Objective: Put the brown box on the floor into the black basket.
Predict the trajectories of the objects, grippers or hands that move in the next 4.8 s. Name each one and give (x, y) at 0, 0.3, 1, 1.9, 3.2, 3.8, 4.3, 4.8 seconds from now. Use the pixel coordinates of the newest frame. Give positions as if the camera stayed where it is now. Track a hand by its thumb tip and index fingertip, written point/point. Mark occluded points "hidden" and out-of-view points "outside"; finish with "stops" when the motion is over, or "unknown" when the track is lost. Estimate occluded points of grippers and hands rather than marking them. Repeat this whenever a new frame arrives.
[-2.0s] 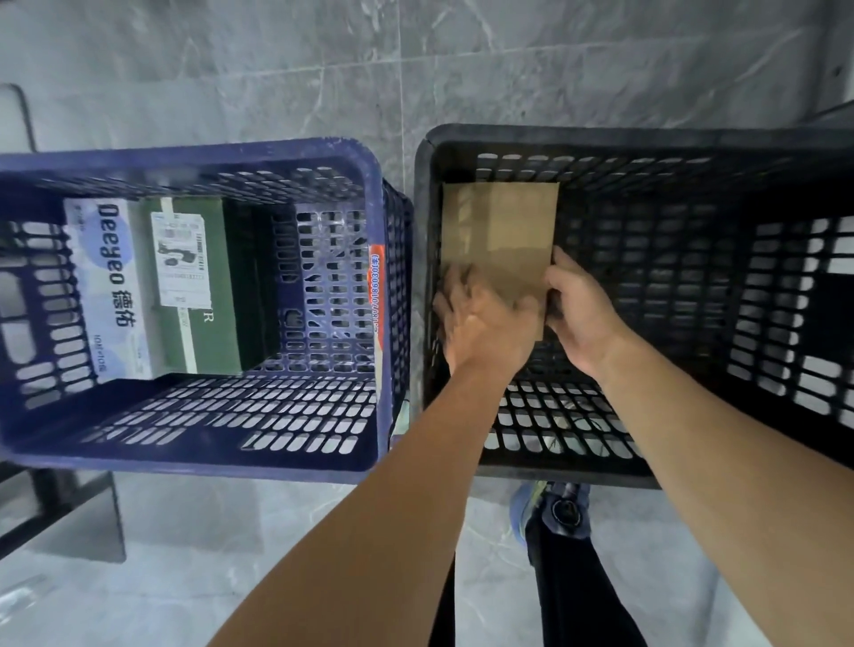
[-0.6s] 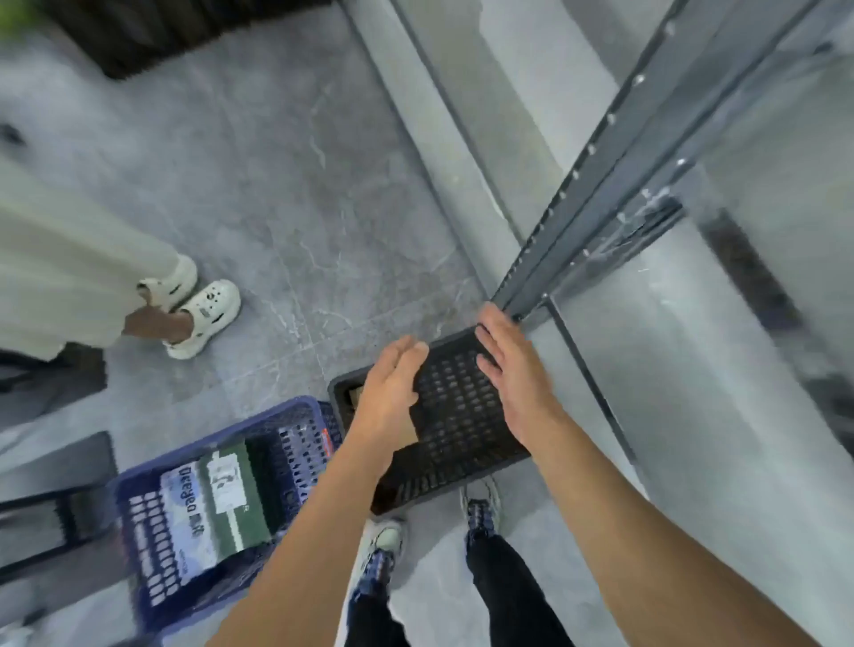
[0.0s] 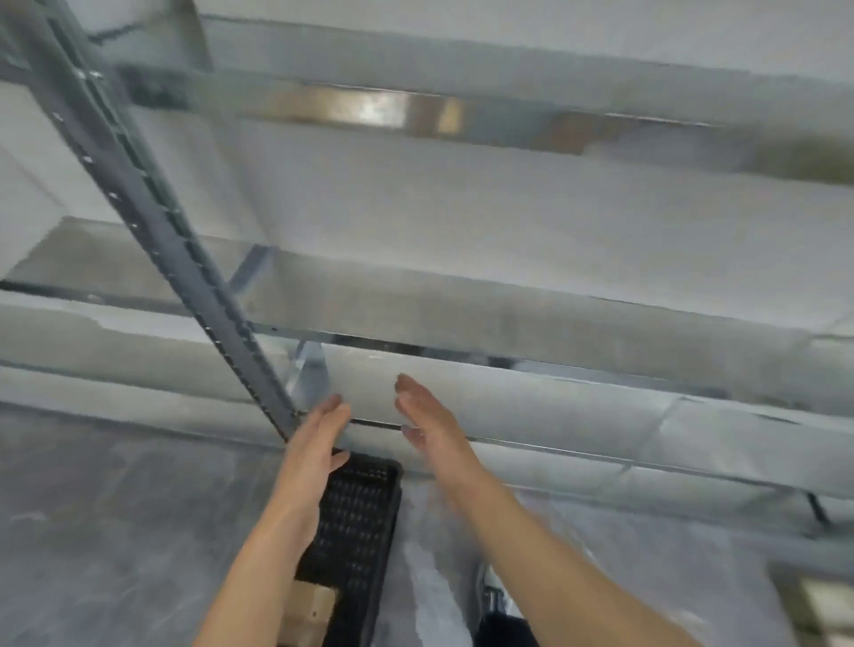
left hand: (348, 400)/(343, 390) (524, 410)/(520, 396) outside outside outside outside outside outside
right hand: (396, 397)/(396, 378) (579, 420)/(576, 396) outside outside outside outside outside outside

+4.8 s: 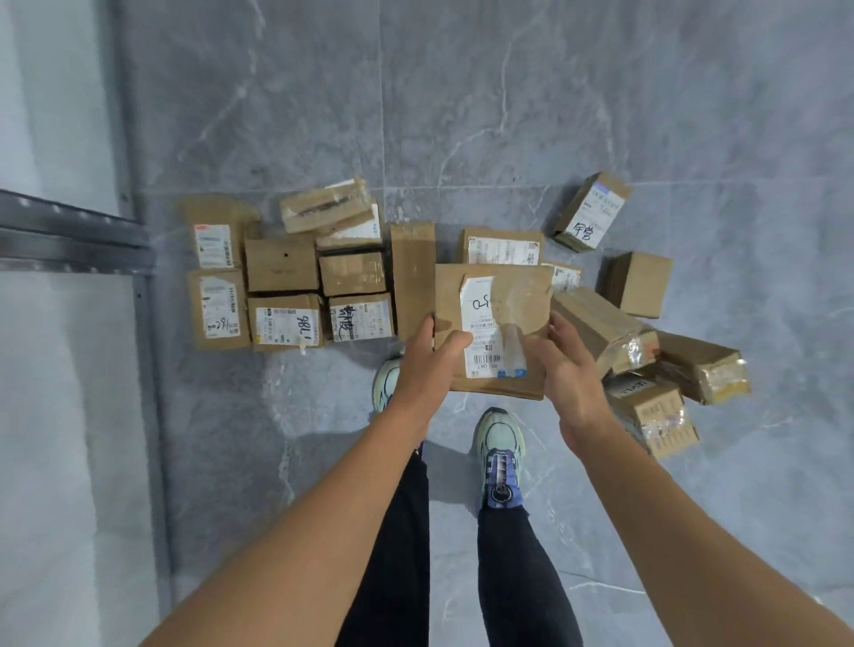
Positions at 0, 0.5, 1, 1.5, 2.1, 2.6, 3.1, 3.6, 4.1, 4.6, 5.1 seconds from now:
square brown box with torn white and blue label: (491, 328) (346, 333) hidden hidden hidden outside outside outside outside outside outside
right hand: (524, 332)/(529, 309) (626, 364)/(534, 128) unknown

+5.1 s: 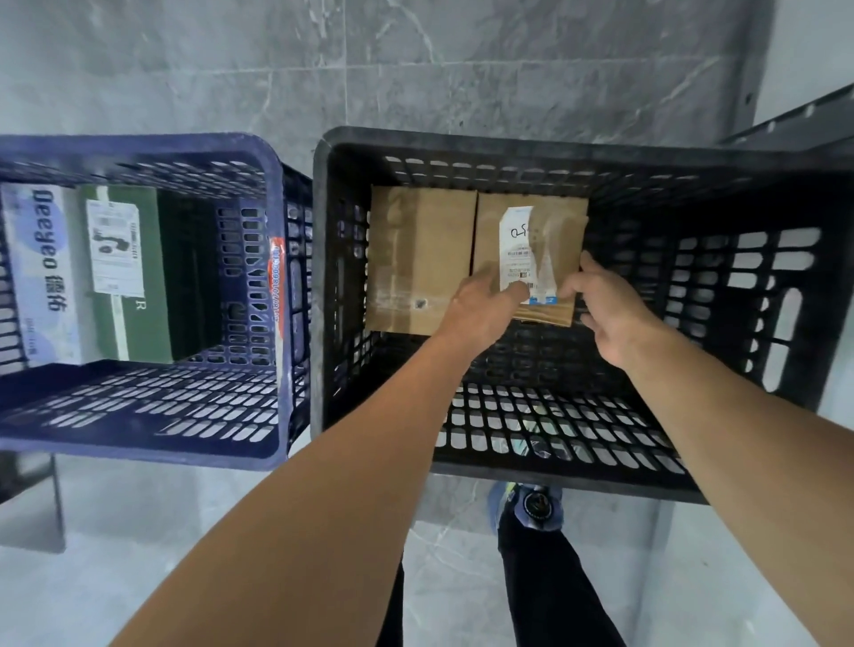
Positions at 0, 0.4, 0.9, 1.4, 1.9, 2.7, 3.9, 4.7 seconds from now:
left hand: (521, 283)/(513, 264) (533, 288)/(519, 269) (559, 255)/(519, 236) unknown
right hand: (555, 298)/(554, 256) (549, 300)/(542, 258) (609, 271)/(597, 230) unknown

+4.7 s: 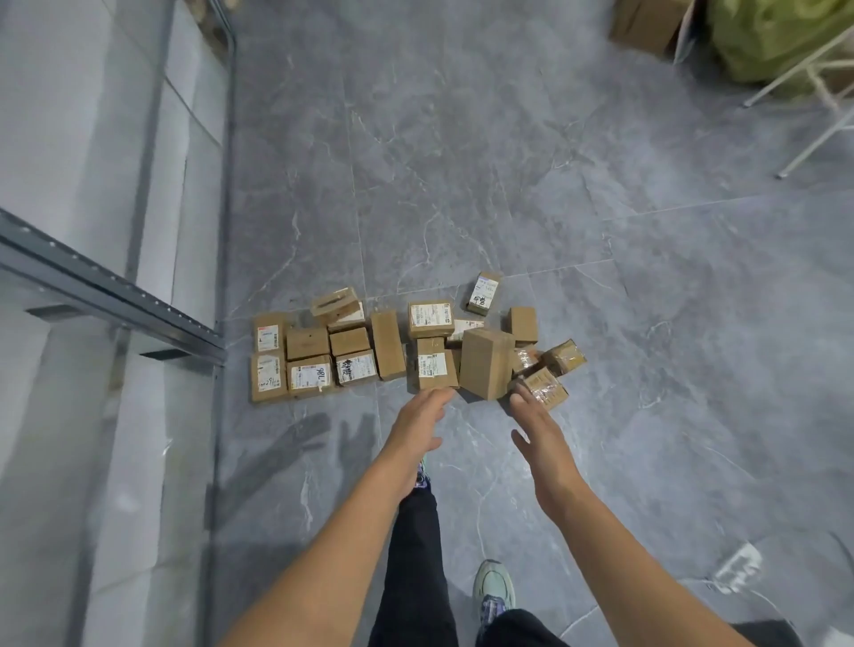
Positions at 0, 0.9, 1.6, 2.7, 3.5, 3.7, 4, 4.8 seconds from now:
tall plain brown cardboard box: (486, 362) (486, 362) (487, 359) (347, 245) outside outside outside hidden
left hand: (447, 389)/(452, 388) (463, 337)/(465, 346) (460, 329)/(470, 342) (275, 240)/(295, 233) outside outside unknown
right hand: (511, 394)/(513, 381) (497, 356)/(504, 362) (507, 352)/(501, 358) (384, 189)/(369, 209) outside outside outside unknown

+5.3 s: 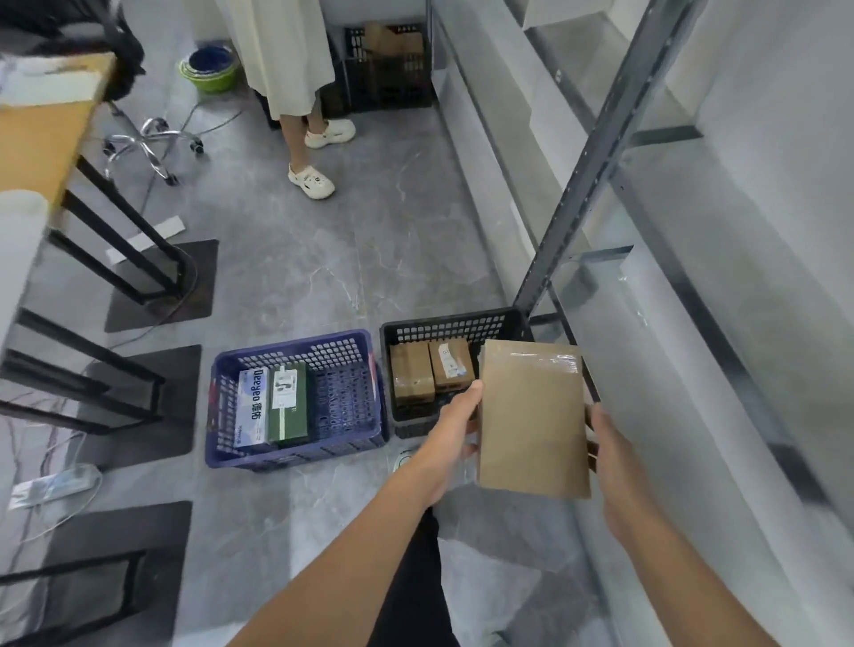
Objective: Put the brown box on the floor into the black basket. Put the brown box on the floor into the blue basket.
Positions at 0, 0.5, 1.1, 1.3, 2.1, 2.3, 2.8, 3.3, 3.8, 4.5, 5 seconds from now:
tall plain brown cardboard box: (532, 418) (496, 332) (500, 341) (498, 346) (491, 352) (490, 352) (490, 354) (491, 343) (491, 343) hidden hidden
left hand: (483, 383)/(499, 391) (463, 308)/(479, 321) (481, 328)/(482, 345) (482, 336)/(480, 351) (485, 337)/(479, 353) (486, 337)/(478, 352) (488, 341)/(478, 356) (480, 317)/(476, 329) (498, 243)/(496, 256) (726, 313)/(724, 330) outside
right hand: (600, 406)/(569, 410) (539, 322)/(525, 335) (519, 323)/(517, 342) (516, 329)/(514, 345) (502, 340)/(507, 355) (502, 340)/(506, 353) (500, 347)/(503, 358) (500, 318)/(501, 328) (536, 254)/(538, 261) (804, 376)/(800, 373) outside

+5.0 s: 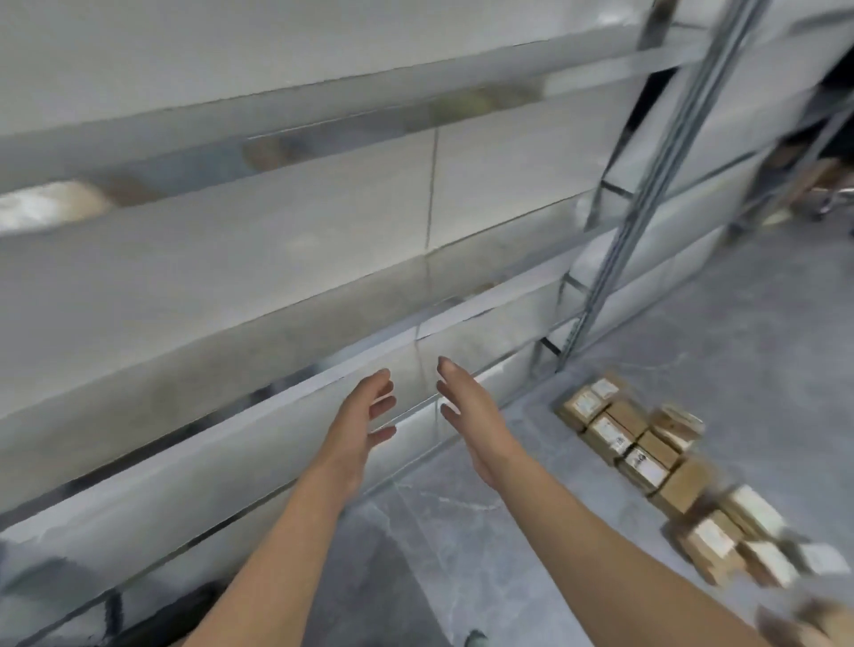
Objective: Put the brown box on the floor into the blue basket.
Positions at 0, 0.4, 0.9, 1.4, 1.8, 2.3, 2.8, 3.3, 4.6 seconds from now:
printed brown box with shiny tape seam: (821, 630) (821, 630) (821, 630) (821, 630) (821, 630) (821, 630) (821, 630) (821, 630) outside
left hand: (386, 371)/(394, 372) (566, 373)/(570, 379) (654, 427)/(653, 442) (799, 507)/(780, 514) outside outside outside outside outside
right hand: (444, 361)/(439, 357) (616, 381)/(607, 378) (703, 453)/(699, 453) outside/(847, 551) outside outside outside outside outside

